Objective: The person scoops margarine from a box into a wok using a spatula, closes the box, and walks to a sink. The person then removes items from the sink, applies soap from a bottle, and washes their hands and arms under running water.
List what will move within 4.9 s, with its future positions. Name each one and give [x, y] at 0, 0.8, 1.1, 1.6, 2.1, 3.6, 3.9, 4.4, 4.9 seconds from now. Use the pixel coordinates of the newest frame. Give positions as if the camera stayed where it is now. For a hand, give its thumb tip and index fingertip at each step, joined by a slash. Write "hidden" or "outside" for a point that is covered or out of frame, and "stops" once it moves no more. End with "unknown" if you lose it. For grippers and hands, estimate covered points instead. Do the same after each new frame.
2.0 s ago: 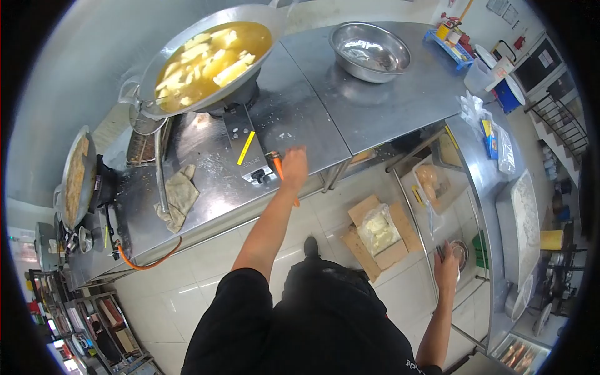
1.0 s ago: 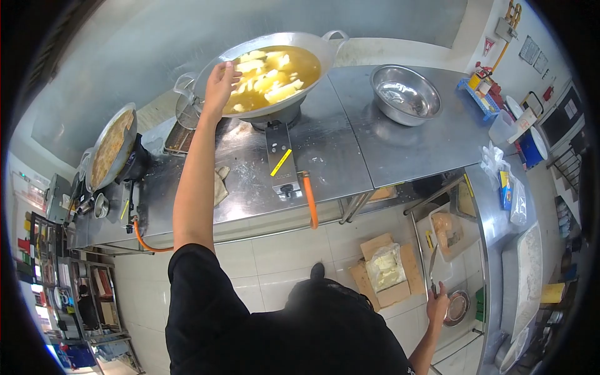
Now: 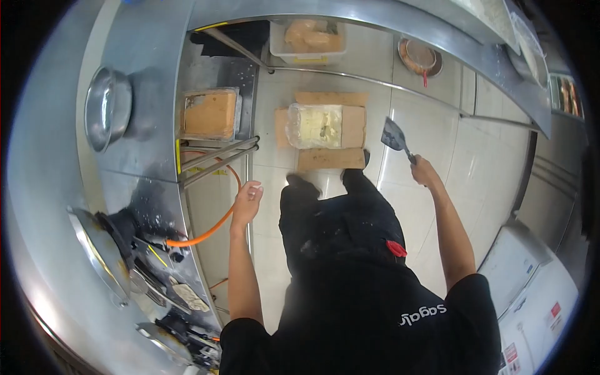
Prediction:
metal spatula with wooden handle: [398, 142] [326, 122] [324, 126] [322, 124] [315, 130] [309, 127] [319, 129] [307, 118] [315, 124]
clear plastic liner bag: [314, 127] [311, 123] [311, 124] [313, 126] [311, 125] [319, 115] [316, 116] [315, 115] [309, 115]
left hand: [261, 190]/[259, 185] [300, 121]/[289, 121] [304, 118]/[296, 116] [303, 119]/[299, 119] [302, 118]/[296, 118] [303, 118]/[302, 123] [294, 117]/[292, 124] [303, 118]/[302, 124] [295, 117]/[293, 123]
right hand: [412, 163]/[414, 163] [332, 129]/[333, 131] [328, 132]/[331, 134] [326, 132]/[329, 132] [321, 134]/[324, 134] [316, 131]/[317, 131] [329, 135]/[332, 137] [312, 126]/[314, 127] [323, 129]/[326, 130]

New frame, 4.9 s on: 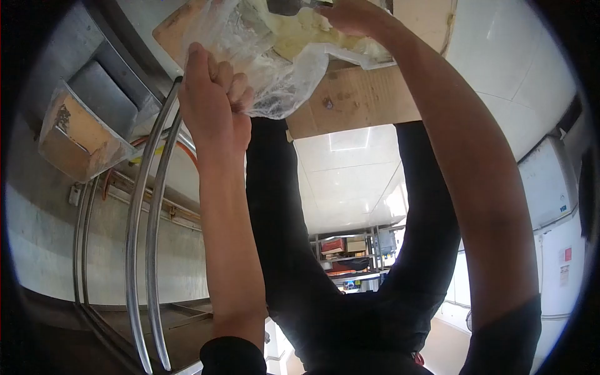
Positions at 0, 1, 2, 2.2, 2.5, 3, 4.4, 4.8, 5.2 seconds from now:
metal spatula with wooden handle: [295, 6] [331, 17] outside outside outside hidden outside outside outside
clear plastic liner bag: [267, 54] [278, 51] [223, 23] [202, 28] [199, 2] outside stops
chunk of margarine: hidden hidden hidden [213, 1] outside hidden outside outside outside
left hand: [202, 47]/[206, 84] [199, 45]/[213, 60] unknown
right hand: [327, 16]/[334, 14] [344, 30]/[359, 47] outside outside outside unknown

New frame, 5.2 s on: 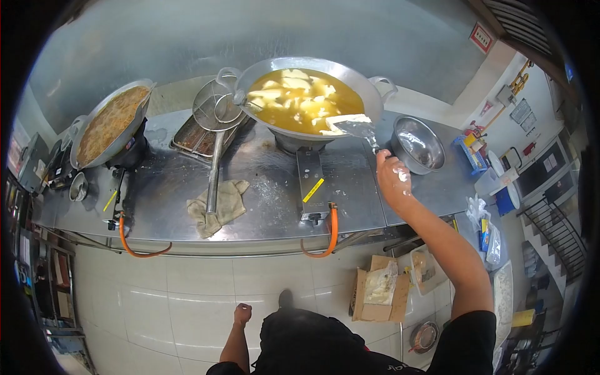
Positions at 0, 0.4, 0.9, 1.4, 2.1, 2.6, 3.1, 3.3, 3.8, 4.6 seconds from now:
metal spatula with wooden handle: [362, 132] [400, 137] [340, 130] [390, 188] [359, 346] outside [284, 369] [235, 364] [250, 366] outside
left hand: [249, 306]/[248, 308] [252, 299]/[251, 301] [243, 309]/[243, 310] [246, 311]/[245, 311] [248, 331]/[246, 330] [223, 365]/[220, 362] outside outside [167, 374]/[167, 373] [293, 352]/[291, 351]
right hand: [388, 166]/[390, 155] [422, 158]/[425, 150] [366, 145]/[367, 158] [411, 193]/[417, 205] outside outside outside outside outside outside

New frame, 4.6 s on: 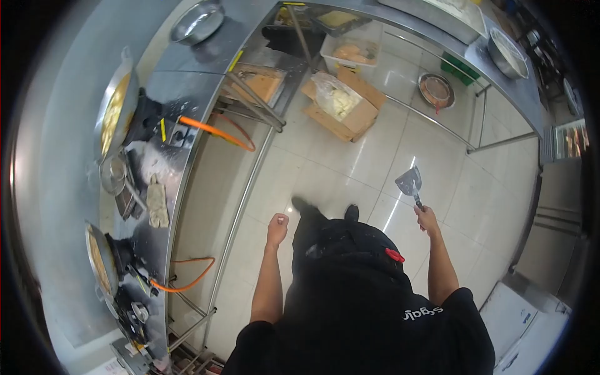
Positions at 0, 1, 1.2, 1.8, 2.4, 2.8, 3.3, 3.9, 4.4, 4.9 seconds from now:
metal spatula with wooden handle: [412, 187] [347, 82] [341, 90] [345, 93] [342, 92] [342, 93] [342, 95] [335, 105] [334, 103] [331, 100]
clear plastic liner bag: [336, 97] [336, 97] [336, 97] [333, 114] [333, 108] [331, 109] [329, 98] [329, 111] stops
left hand: [286, 218]/[286, 218] [321, 93]/[316, 98] [331, 97]/[322, 103] [318, 116]/[317, 114] [316, 109]/[316, 110] [316, 109]/[316, 110] [310, 90]/[303, 93] [309, 108]/[313, 108] stops
right hand: [415, 206]/[418, 214] [360, 87]/[361, 88] [350, 92]/[351, 92] [351, 92]/[353, 91] [348, 96]/[350, 96] [348, 97]/[348, 97] [348, 95]/[351, 94] [336, 106]/[340, 107] [336, 104]/[339, 104] [334, 99]/[338, 98]

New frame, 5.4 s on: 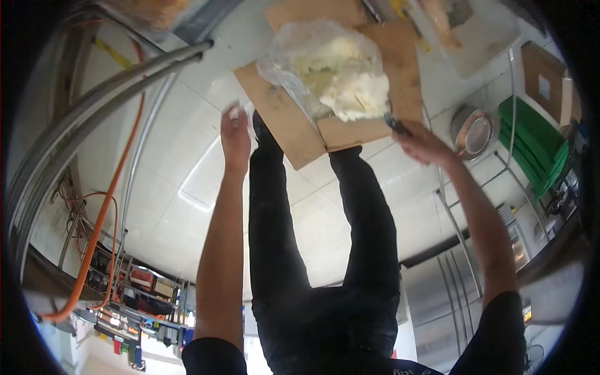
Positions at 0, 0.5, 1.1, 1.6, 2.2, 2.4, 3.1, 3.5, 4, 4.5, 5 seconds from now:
metal spatula with wooden handle: [390, 122] hidden hidden hidden hidden hidden hidden hidden hidden [393, 346] [440, 215]
left hand: [240, 109]/[239, 105] [185, 308]/[185, 300] [210, 310]/[213, 303] [210, 305]/[212, 298] [192, 298]/[195, 292] [194, 294]/[197, 287] [202, 302]/[205, 296] [196, 295]/[198, 287] [176, 286]/[180, 279] [197, 300]/[197, 291] [251, 330]/[248, 321]

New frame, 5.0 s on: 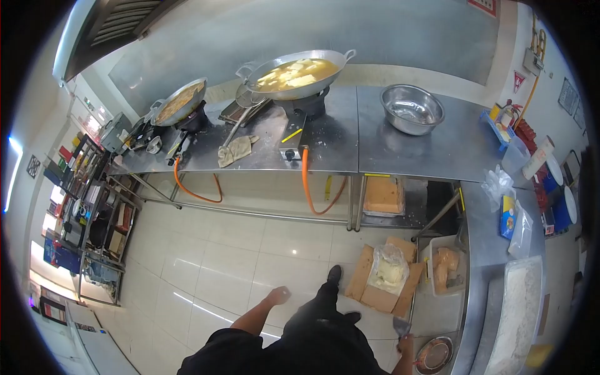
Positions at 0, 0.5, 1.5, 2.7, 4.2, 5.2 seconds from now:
metal spatula with wooden handle: [402, 327] [402, 331] [384, 324] [379, 326] [365, 296] [365, 296]
cardboard box of margarine: [386, 276] [386, 276] [386, 276] [386, 276] [387, 271] [397, 304]
left hand: [290, 293]/[288, 293] [298, 298]/[295, 297] [296, 278]/[296, 278] [341, 226]/[340, 227] [371, 268]/[368, 269] [396, 284]/[391, 281]
right hand: [397, 341]/[403, 336] [401, 342]/[406, 340] [394, 322]/[402, 321] [392, 320]/[401, 313] [404, 290]/[404, 294] [383, 332]/[380, 332]

